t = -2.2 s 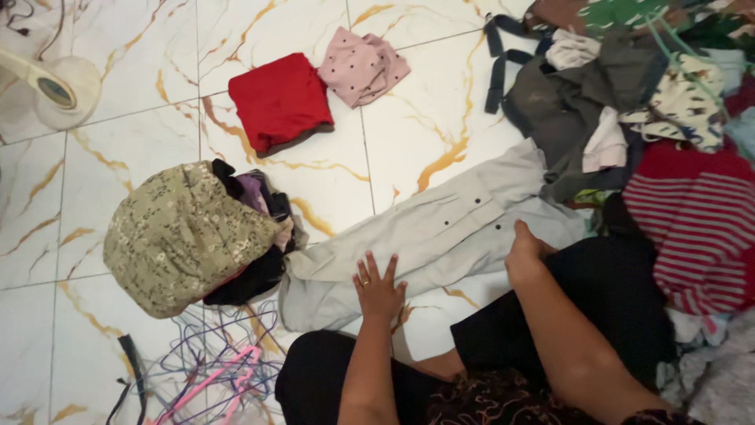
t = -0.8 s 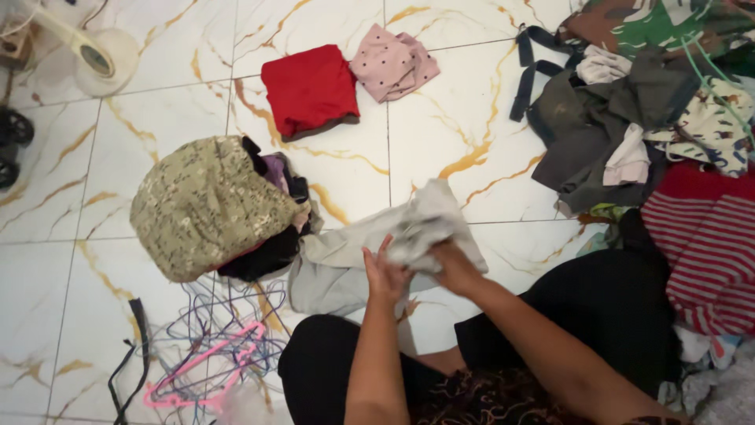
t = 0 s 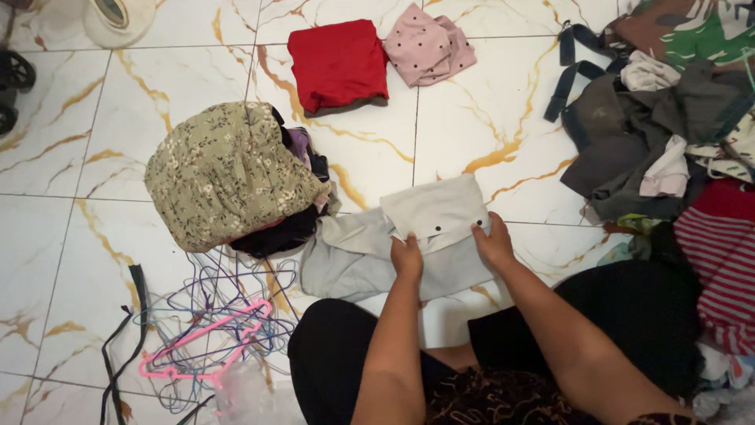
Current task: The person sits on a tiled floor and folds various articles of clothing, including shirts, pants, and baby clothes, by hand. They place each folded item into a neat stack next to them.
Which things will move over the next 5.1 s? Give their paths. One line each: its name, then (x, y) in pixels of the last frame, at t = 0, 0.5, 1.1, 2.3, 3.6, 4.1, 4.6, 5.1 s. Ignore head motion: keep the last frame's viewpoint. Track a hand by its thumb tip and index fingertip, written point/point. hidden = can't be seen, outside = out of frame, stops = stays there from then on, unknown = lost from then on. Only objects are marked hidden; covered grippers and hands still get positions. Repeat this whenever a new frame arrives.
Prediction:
light grey collared shirt: (401, 240) (415, 236) (430, 231) (429, 209) (444, 220) (408, 204) (384, 165) (384, 165)
left hand: (413, 234)/(408, 230) (449, 255)/(433, 232) (391, 221)/(422, 218) (357, 215)/(402, 204) (411, 218)/(388, 221) (372, 209)/(367, 210) (403, 231)/(370, 210) (614, 284)/(603, 242)
right hand: (476, 223)/(491, 212) (495, 221)/(503, 226) (454, 220)/(464, 207) (442, 251)/(410, 226) (474, 203)/(494, 191) (437, 184)/(447, 174) (466, 202)/(472, 183) (682, 281)/(736, 257)

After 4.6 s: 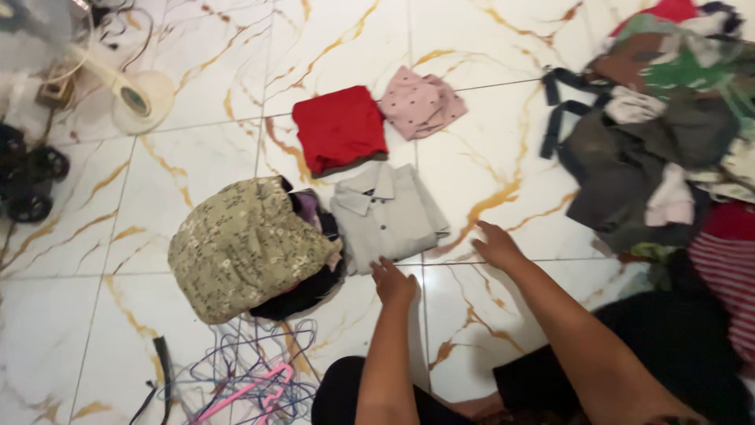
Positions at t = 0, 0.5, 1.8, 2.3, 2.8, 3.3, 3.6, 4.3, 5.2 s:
red and grey striped cardigan: (727, 277) (754, 268) (515, 299) (470, 268) (474, 275) (577, 171) (511, 257) (480, 272) (466, 260)
left hand: (413, 275)/(379, 257) (635, 315)/(616, 272) (525, 312)/(517, 296) (450, 302)/(451, 284) (476, 306)/(476, 301) (534, 184)/(540, 162) (409, 274)/(403, 255) (405, 305)/(377, 298) (383, 312)/(379, 307)
right hand: (473, 241)/(476, 221) (705, 307)/outside (535, 301)/(522, 292) (516, 277)/(512, 245) (503, 306)/(497, 294) (593, 213)/(634, 157) (476, 322)/(451, 315) (528, 265)/(552, 263) (499, 243)/(492, 239)

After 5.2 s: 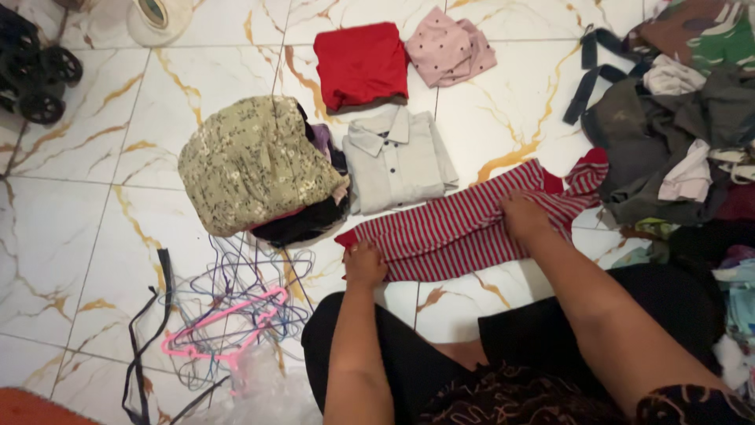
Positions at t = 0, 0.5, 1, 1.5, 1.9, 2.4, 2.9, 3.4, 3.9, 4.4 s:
red and grey striped cardigan: (472, 228) (464, 230) (474, 228) (469, 226) (465, 232) (462, 226) (444, 228) (448, 229) (450, 230) (500, 211)
left hand: (382, 266)/(379, 261) (352, 260)/(351, 262) (389, 257)/(380, 240) (476, 251)/(479, 230) (542, 230)/(534, 212) (400, 227)/(411, 239) (415, 240)/(407, 231) (372, 246)/(352, 260) (380, 261)/(334, 269) (456, 223)/(439, 210)
right hand: (509, 214)/(502, 209) (493, 237)/(484, 222) (471, 249)/(459, 230) (568, 197)/(593, 200) (573, 191)/(575, 187) (459, 280)/(452, 269) (461, 252)/(445, 229) (466, 256)/(455, 218) (431, 279)/(420, 241) (433, 254)/(449, 223)

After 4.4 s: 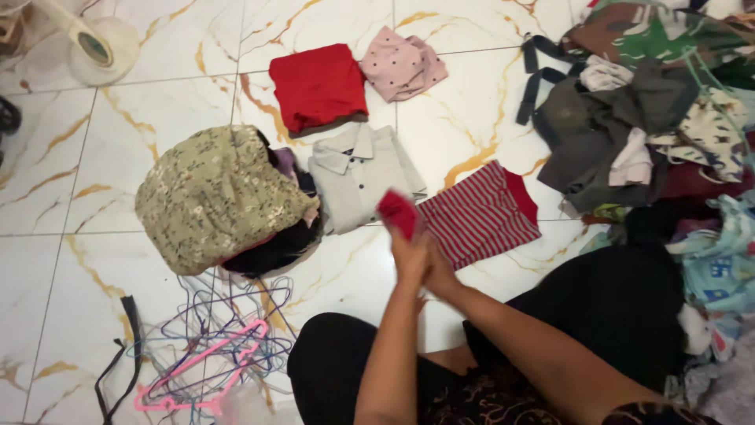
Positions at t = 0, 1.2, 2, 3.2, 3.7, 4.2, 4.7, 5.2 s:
red and grey striped cardigan: (466, 218) (454, 220) (431, 247) (365, 179) (365, 173) stops
turquoise house-print cloth: (722, 260) (722, 260) (722, 260) (722, 260) (722, 260) (698, 248) (701, 261) (566, 236)
left hand: (427, 234)/(410, 223) (465, 258)/(470, 250) (409, 266)/(416, 268) (375, 239)/(350, 229) (586, 236)/(582, 220) (665, 257)/(657, 237) (677, 248)/(687, 238) (499, 262)/(480, 259)
right hand: (409, 268)/(421, 235) (486, 199)/(455, 202) (446, 263)/(442, 248) (417, 225)/(415, 204) (586, 218)/(588, 212) (653, 301)/(681, 271) (739, 283)/(711, 274) (590, 229)/(575, 201)

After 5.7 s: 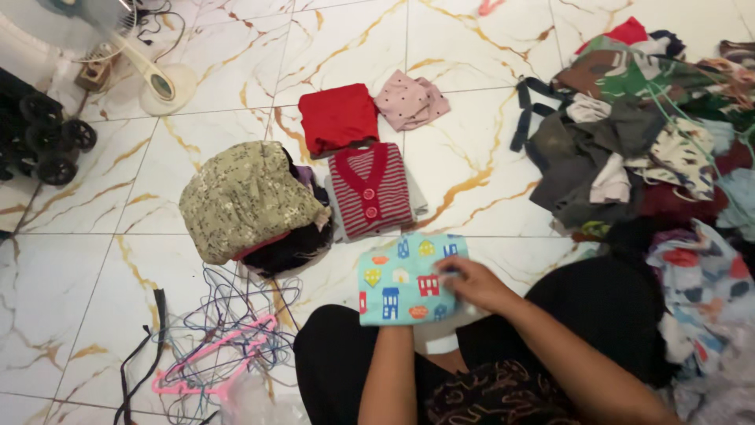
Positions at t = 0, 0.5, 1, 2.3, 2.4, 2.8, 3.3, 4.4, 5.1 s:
turquoise house-print cloth: (410, 280) (414, 239) (439, 161) (461, 171) stops
pale blue whale-print cloth: (698, 277) (698, 277) (698, 277) (674, 266) (670, 267) (682, 248) (522, 243) (454, 262) (444, 148)
left hand: (401, 255)/(419, 246) (384, 244)/(393, 239) (414, 193)/(410, 179) (635, 265)/(628, 241) (638, 260)/(636, 240) (654, 224)/(666, 206) (492, 199)/(498, 196) (431, 271)/(431, 269) (418, 218)/(412, 213)
right hand: (443, 282)/(438, 268) (443, 230)/(439, 214) (474, 161)/(477, 144) (602, 297)/(633, 268) (603, 294)/(623, 269) (654, 249)/(683, 207) (536, 247)/(527, 221) (478, 260)/(484, 250) (482, 224)/(485, 216)

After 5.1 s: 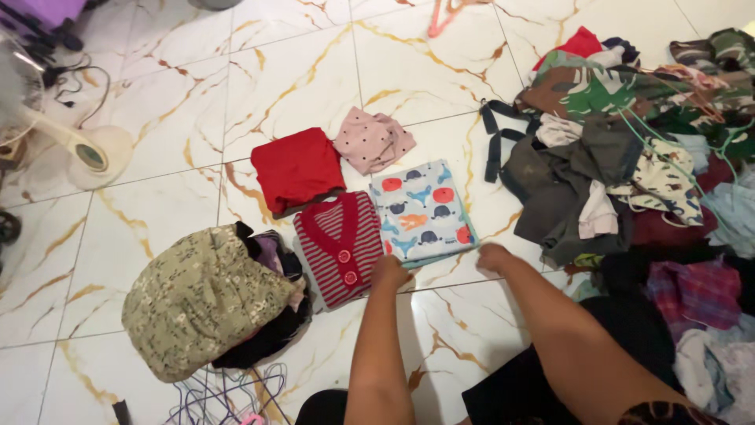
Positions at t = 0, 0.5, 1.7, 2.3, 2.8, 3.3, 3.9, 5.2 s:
red and purple plaid shirt: (692, 293) (692, 293) (642, 271) (745, 248) (483, 302) (403, 316) (353, 278) (423, 316)
small white garment: (696, 360) (696, 360) (696, 360) (751, 391) (564, 362) (535, 346) (535, 346) (451, 265)
left hand: (404, 274)/(396, 268) (572, 268)/(570, 255) (626, 294)/(603, 271) outside/(754, 258) (443, 309)/(438, 293) (379, 320)/(375, 303) (407, 299)/(407, 281) (426, 297)/(438, 301)
right hand: (473, 265)/(475, 254) (630, 265)/(636, 256) (598, 304)/(613, 288) (714, 289)/(737, 264) (512, 291)/(500, 264) (451, 273)/(455, 273) (418, 285)/(397, 259) (468, 266)/(469, 251)

